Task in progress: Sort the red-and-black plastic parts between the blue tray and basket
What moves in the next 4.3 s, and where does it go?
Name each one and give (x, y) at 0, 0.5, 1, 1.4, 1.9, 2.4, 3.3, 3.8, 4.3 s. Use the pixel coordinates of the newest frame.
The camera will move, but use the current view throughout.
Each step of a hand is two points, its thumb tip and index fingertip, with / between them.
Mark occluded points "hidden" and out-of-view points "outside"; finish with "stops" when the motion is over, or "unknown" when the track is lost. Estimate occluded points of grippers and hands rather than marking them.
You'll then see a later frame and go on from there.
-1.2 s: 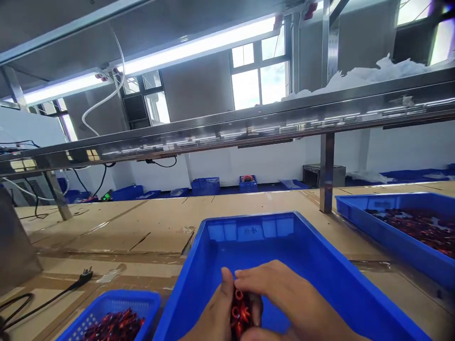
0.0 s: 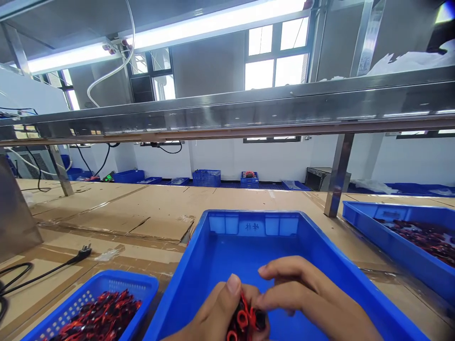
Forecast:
handful of red-and-black plastic parts: (243, 320) (251, 318) outside (254, 335) (251, 328) outside (240, 309) (246, 318) (246, 319)
small bunch of red-and-black plastic parts: hidden hidden hidden (279, 304) (317, 262) (293, 328) (302, 324) (306, 322) (305, 314)
left hand: (238, 264)/(254, 334) (247, 274)/(259, 328) (260, 289)/(270, 340) (251, 267)/outside (246, 261)/outside (247, 267)/outside (253, 258)/(253, 301) (251, 259)/(265, 326) (250, 260)/(263, 312)

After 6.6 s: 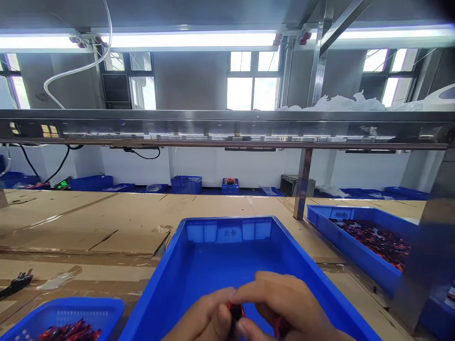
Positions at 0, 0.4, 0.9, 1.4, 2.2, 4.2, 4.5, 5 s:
handful of red-and-black plastic parts: hidden (213, 321) (222, 305) (206, 336) (220, 294) hidden (210, 293) (220, 278)
small bunch of red-and-black plastic parts: (280, 327) (277, 280) (273, 316) (269, 316) (260, 285) hidden hidden hidden
right hand: (241, 327)/(225, 308) (260, 255)/(261, 273) (248, 324)/(232, 298) (246, 317)/(228, 304) (240, 285)/(241, 296) (164, 290)/(168, 284) (218, 308)/(219, 298) (225, 269)/(227, 275)

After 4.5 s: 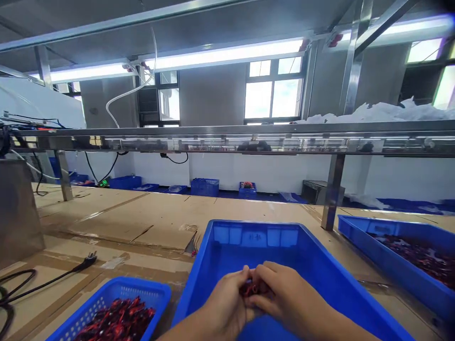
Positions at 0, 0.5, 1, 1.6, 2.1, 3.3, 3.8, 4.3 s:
handful of red-and-black plastic parts: (248, 288) (260, 275) (256, 282) (253, 287) (255, 297) (249, 288) (250, 314) hidden
few red-and-black plastic parts: hidden hidden (271, 276) (272, 281) (273, 292) hidden (288, 299) (281, 291)
left hand: (256, 270)/(266, 282) (258, 267)/(263, 276) (251, 259)/(257, 290) (246, 261)/(255, 295) (252, 264)/(253, 306) (252, 262)/(260, 284) (254, 268)/(270, 314) unknown
right hand: (256, 303)/(257, 294) (267, 267)/(265, 273) (270, 258)/(272, 285) (267, 259)/(268, 293) (262, 267)/(267, 308) (262, 289)/(254, 280) (268, 302)/(257, 294) (267, 301)/(257, 290)

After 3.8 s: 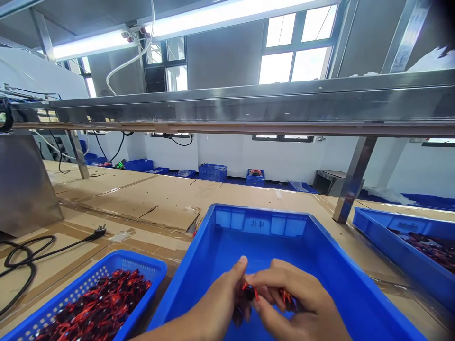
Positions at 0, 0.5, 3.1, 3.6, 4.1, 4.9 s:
few red-and-black plastic parts: (286, 298) (278, 288) (271, 296) (97, 297) hidden hidden
handful of red-and-black plastic parts: hidden hidden hidden hidden (248, 306) (238, 322)
right hand: (261, 297)/(249, 288) (260, 296)/(249, 283) (271, 278)/(265, 289) (82, 267)/(95, 273) (254, 274)/(245, 260) (263, 313)/(254, 307)

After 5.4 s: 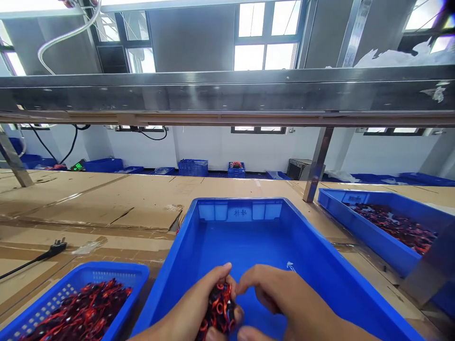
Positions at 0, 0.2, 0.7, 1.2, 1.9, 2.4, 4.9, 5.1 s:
handful of red-and-black plastic parts: (219, 309) (222, 322) (224, 312) (224, 323) (227, 320) (229, 318) (228, 316) (227, 309)
small bunch of red-and-black plastic parts: hidden hidden (262, 275) (270, 273) (270, 278) (275, 279) (270, 323) (270, 327)
left hand: (233, 263)/(231, 295) (240, 272)/(232, 310) (241, 277)/(237, 317) (246, 283)/(242, 324) (250, 280)/(239, 316) (252, 278)/(242, 321) (258, 308)/(265, 297) (253, 308)/(263, 293)
right hand: (242, 328)/(239, 298) (236, 339)/(228, 326) (258, 257)/(267, 282) (261, 252)/(260, 269) (262, 253)/(260, 272) (264, 258)/(266, 273) (252, 257)/(249, 323) (252, 259)/(252, 338)

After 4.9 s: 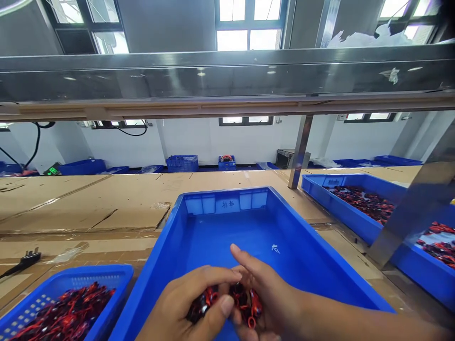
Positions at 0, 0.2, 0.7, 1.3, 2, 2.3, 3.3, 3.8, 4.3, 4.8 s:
handful of red-and-black plastic parts: (203, 303) (203, 297) (212, 302) (195, 296) (193, 312) (194, 311) (205, 318) (199, 317) (206, 314) (210, 328)
small bunch of red-and-black plastic parts: (247, 303) (246, 307) (246, 314) (245, 294) (249, 299) (252, 278) (243, 316) (248, 310) (259, 296) (261, 283)
left hand: (232, 291)/(241, 281) (228, 292)/(239, 277) (228, 303)/(235, 263) (201, 247)/(219, 281) (202, 265)/(219, 276) (205, 266)/(216, 269) (215, 271)/(232, 300) (203, 307)/(224, 266) (226, 277)/(232, 268) (231, 282)/(227, 320)
right hand: (232, 245)/(227, 306) (231, 247)/(228, 319) (232, 249)/(231, 316) (213, 311)/(214, 290) (218, 310)/(216, 295) (236, 246)/(233, 273) (230, 331)/(227, 313) (225, 318)/(220, 312) (226, 303)/(232, 292) (228, 299)/(231, 283)

